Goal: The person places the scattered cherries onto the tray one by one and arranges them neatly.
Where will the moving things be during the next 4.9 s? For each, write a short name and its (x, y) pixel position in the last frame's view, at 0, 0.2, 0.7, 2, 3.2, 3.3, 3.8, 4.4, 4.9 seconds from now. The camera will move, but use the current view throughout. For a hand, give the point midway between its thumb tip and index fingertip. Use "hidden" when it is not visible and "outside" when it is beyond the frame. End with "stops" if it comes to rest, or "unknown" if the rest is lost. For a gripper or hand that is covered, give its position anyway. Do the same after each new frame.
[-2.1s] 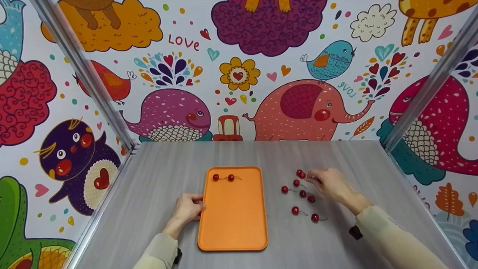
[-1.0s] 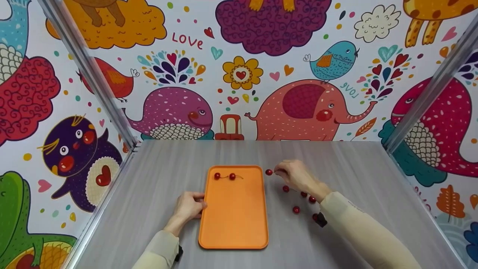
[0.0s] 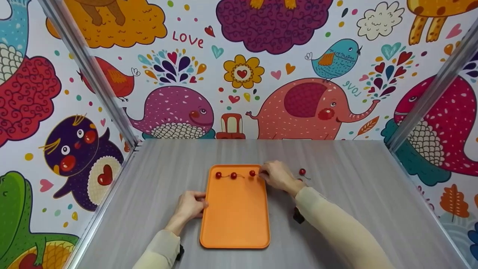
right hand: (258, 178) (256, 180) (255, 180) (256, 175) (280, 175) (285, 176) (309, 187) (320, 201) (319, 201)

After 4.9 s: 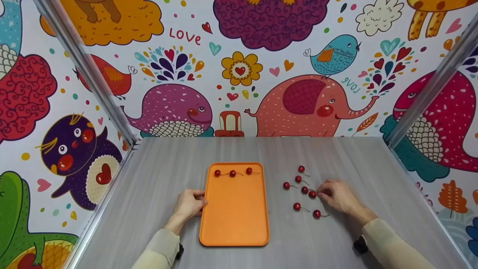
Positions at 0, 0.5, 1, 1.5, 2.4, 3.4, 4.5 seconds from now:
red cherry with stem: (313, 194) (313, 188) (312, 184) (309, 190) (294, 183) (257, 177) (233, 181)
right hand: (318, 198) (318, 194) (318, 191) (317, 191) (302, 186) (266, 180) (240, 183)

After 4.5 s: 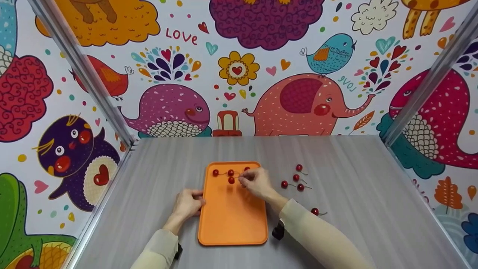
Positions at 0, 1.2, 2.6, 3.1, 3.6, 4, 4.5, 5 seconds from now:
red cherry with stem: (232, 180) (216, 183) (213, 186) stops
right hand: (238, 182) (223, 186) (221, 190) (222, 189) (228, 191) (235, 193) (252, 188) (275, 186)

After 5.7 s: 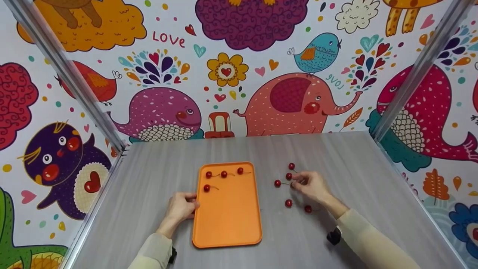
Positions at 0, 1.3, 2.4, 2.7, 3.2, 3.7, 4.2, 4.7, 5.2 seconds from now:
red cherry with stem: (294, 185) (293, 182) (288, 177) (285, 176) (273, 181) (258, 181) (243, 180) (232, 181) (227, 184)
right hand: (292, 185) (297, 186) (296, 184) (293, 184) (281, 186) (266, 185) (251, 183) (240, 184) (235, 186)

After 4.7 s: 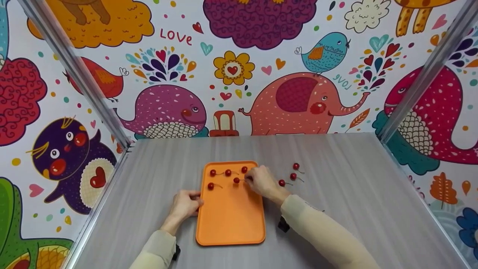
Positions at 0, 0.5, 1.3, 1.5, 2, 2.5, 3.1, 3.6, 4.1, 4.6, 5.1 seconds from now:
red cherry with stem: (236, 180) (231, 182) (229, 186) (230, 187) (230, 180) (229, 182) stops
right hand: (244, 183) (239, 185) (236, 186) (236, 186) (237, 187) (237, 187) (237, 187) (244, 180) (269, 176) (289, 181) (309, 195)

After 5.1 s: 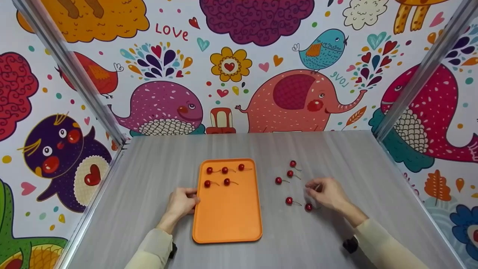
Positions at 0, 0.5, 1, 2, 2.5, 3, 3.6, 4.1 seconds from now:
red cherry with stem: (308, 207) (308, 207) (307, 208) (313, 202) (311, 200) (299, 194) (285, 185) (270, 179)
right hand: (306, 193) (315, 211) (312, 213) (321, 210) (319, 206) (308, 202) (294, 193) (278, 187)

